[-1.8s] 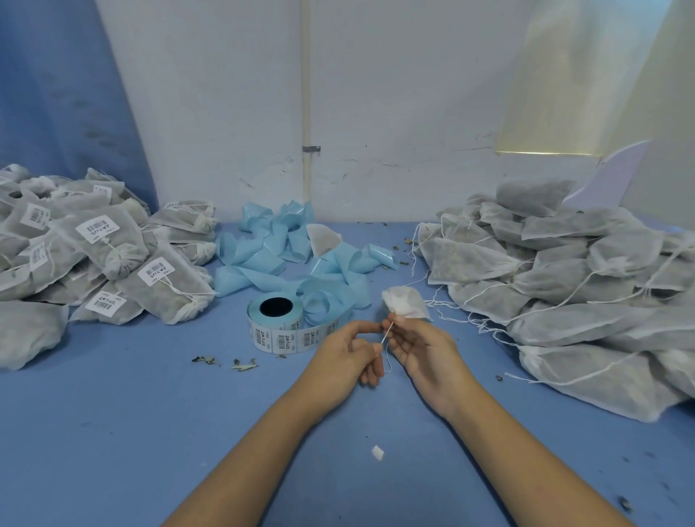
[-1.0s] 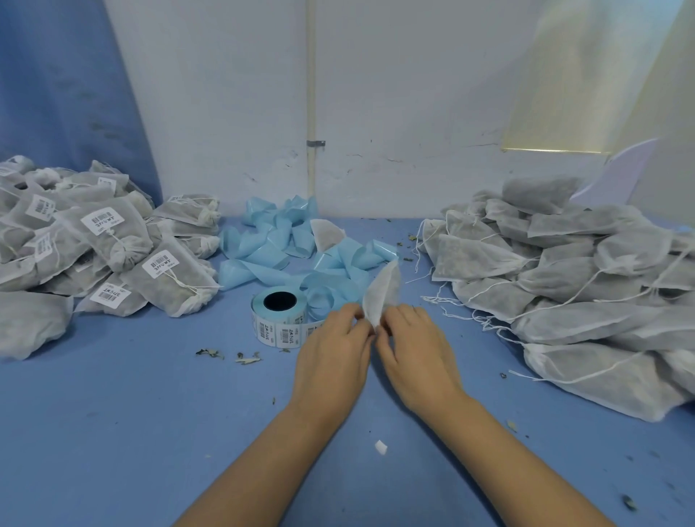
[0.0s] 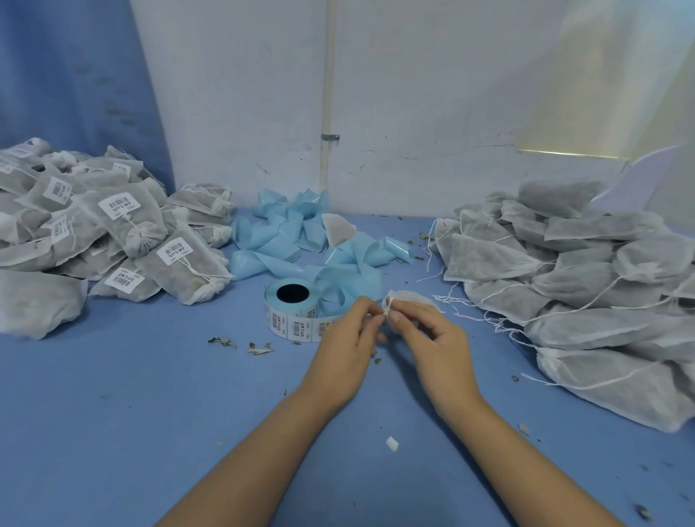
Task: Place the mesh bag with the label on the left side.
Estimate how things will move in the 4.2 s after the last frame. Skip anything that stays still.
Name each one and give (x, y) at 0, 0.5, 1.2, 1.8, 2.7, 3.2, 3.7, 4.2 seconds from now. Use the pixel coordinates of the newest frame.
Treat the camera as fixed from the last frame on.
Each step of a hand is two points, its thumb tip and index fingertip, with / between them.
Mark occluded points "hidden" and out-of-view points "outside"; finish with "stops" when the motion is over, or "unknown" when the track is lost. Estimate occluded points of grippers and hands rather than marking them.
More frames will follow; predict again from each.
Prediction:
white mesh drawstring bag: (410, 304) (407, 307) (392, 317) (393, 316) (396, 314) (391, 316) (393, 315) (397, 313)
left hand: (381, 316)/(384, 325) (378, 315)/(385, 320) (382, 326)/(392, 317) (386, 329)/(390, 327) (374, 315)/(381, 319) (354, 298)/(362, 304) (341, 306)/(351, 308) (355, 297)/(367, 292)
right hand: (389, 316)/(386, 305) (384, 324)/(390, 322) (386, 333)/(389, 331) (392, 326)/(395, 328) (384, 326)/(382, 314) (382, 339)/(378, 309) (380, 336)/(376, 327) (406, 324)/(391, 314)

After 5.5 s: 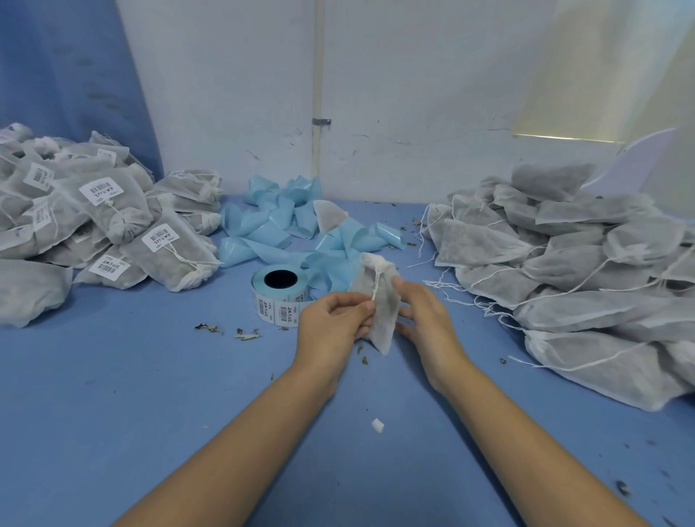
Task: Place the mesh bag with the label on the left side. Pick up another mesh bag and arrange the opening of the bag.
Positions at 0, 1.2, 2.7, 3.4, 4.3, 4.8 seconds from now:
white mesh drawstring bag: (377, 301) (379, 307) (317, 328) stops
left hand: (372, 304)/(370, 301) (378, 300)/(376, 301) (311, 310)/(310, 321) (306, 306)/(305, 316) (311, 308)/(317, 314) (311, 307)/(318, 312)
right hand: (390, 281)/(383, 290) (395, 274)/(396, 280) (371, 309)/(363, 280) (358, 303)/(364, 272) (355, 302)/(351, 296) (358, 298)/(349, 297)

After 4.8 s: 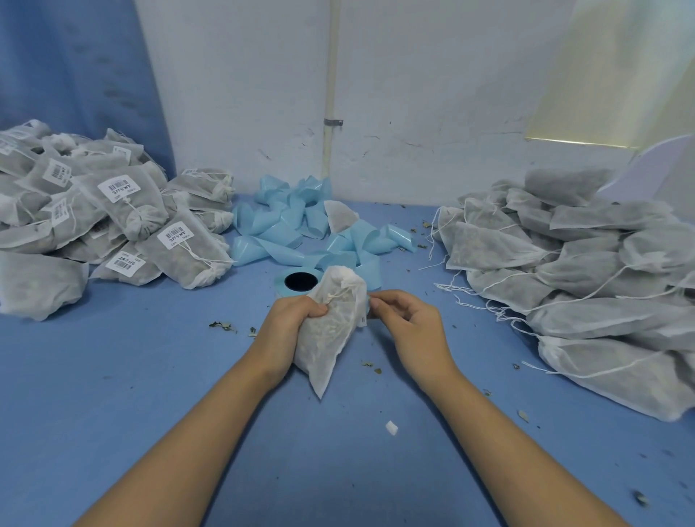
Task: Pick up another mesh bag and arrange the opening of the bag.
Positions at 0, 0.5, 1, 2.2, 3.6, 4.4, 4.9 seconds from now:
white mesh drawstring bag: (330, 327) (344, 313) (337, 296) (336, 256) (348, 262) (363, 274) (375, 277)
white barcode label: hidden hidden (376, 287) (357, 265) (363, 285) (369, 287) (376, 280)
left hand: (326, 308)/(332, 313) (332, 293)/(329, 307) (329, 282)/(353, 281) (344, 253)/(346, 238) (338, 261)/(348, 230) (358, 272)/(363, 249) (372, 283)/(377, 295)
right hand: (371, 300)/(363, 299) (409, 287)/(408, 280) (383, 292)/(392, 272) (356, 273)/(359, 269) (358, 282)/(357, 290) (374, 273)/(366, 271) (385, 270)/(386, 278)

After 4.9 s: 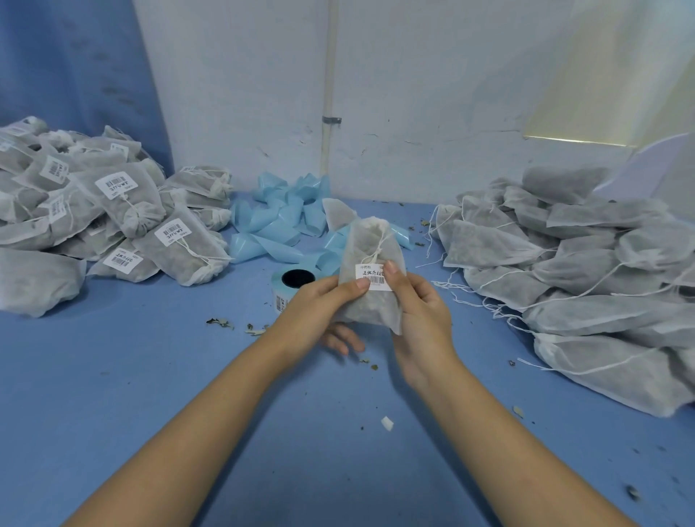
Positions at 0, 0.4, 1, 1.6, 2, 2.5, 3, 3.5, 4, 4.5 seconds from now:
white mesh drawstring bag: (371, 274) (156, 175) stops
white mesh drawstring bag: (505, 287) (505, 287) (505, 287) (505, 281) (435, 279) (438, 293) (400, 294) (394, 283) (399, 285) (395, 276)
white barcode label: (372, 277) (143, 172) stops
left hand: (368, 280)/(374, 292) (294, 234)/(278, 204) (367, 263)/(388, 254) (383, 299)/(404, 292) (369, 289)/(392, 303) (373, 300)/(381, 301) (349, 299)/(352, 298) (361, 283)/(374, 277) (359, 290)/(377, 278) (371, 297)/(384, 282)
right hand: (382, 267)/(383, 275) (385, 283)/(386, 284) (442, 285)/(436, 278) (441, 274)/(435, 274) (386, 303)/(376, 301) (401, 287)/(389, 288) (419, 287)/(411, 272) (390, 298)/(383, 299) (387, 309)/(378, 327) (374, 291)/(369, 302)

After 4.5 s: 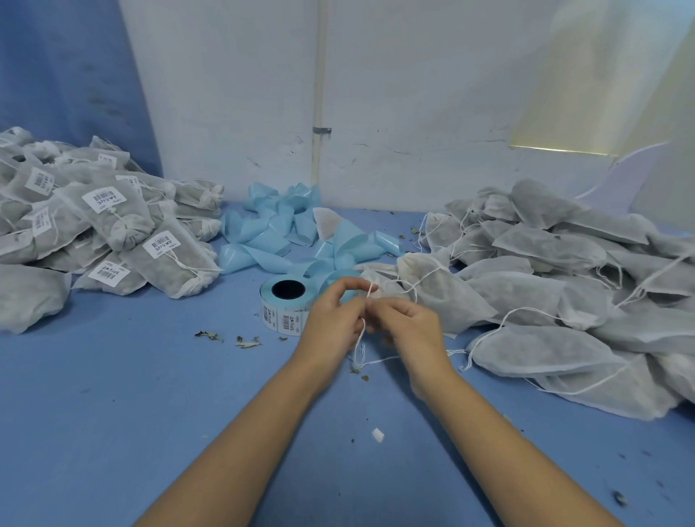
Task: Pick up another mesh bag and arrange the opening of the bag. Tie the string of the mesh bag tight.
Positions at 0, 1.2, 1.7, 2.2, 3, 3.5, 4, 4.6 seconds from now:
white mesh drawstring bag: (382, 288) (362, 277) (354, 279) (368, 269) (366, 272) (348, 270) (355, 279) (351, 284)
left hand: (361, 307)/(374, 292) (372, 316)/(376, 322) (366, 316)/(379, 338) (384, 316)/(390, 325) (360, 305)/(363, 310) (364, 303)/(378, 301) (374, 307)/(386, 296) (351, 290)/(360, 303)
right hand: (364, 301)/(359, 312) (376, 310)/(372, 309) (373, 313)/(373, 320) (382, 300)/(377, 297) (387, 294)/(378, 293) (388, 310)/(378, 296) (394, 294)/(384, 278) (371, 303)/(368, 298)

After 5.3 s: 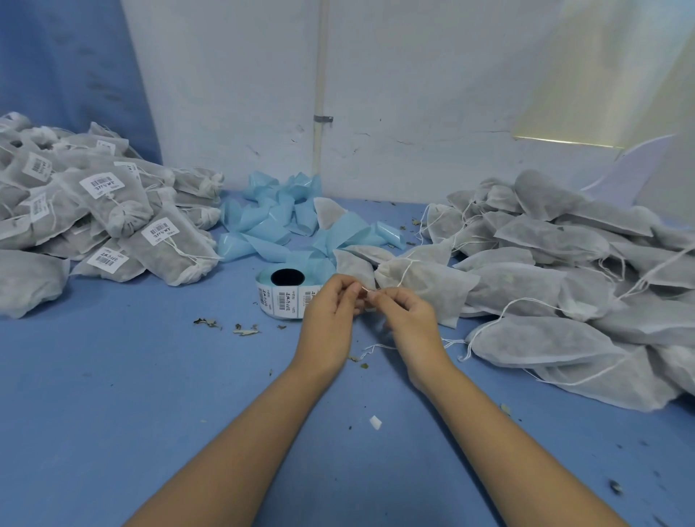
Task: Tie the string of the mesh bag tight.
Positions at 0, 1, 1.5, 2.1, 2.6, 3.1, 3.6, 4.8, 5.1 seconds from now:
white mesh drawstring bag: (355, 271) (355, 270) (353, 271) (360, 275) (358, 249) (357, 259) (342, 261) (312, 324) (317, 329)
left hand: (357, 284)/(369, 291) (363, 289)/(372, 296) (353, 291)/(364, 293) (341, 289)/(350, 268) (325, 249)/(335, 220) (359, 262)/(311, 216) (345, 252)/(339, 246) (304, 314)/(312, 317) (309, 325)/(309, 322)
right hand: (369, 293)/(368, 301) (380, 291)/(378, 295) (387, 293)/(386, 295) (385, 298)/(386, 293) (369, 276)/(371, 273) (374, 278)/(379, 280) (361, 285)/(365, 284) (368, 299)/(365, 281) (351, 307)/(355, 282)

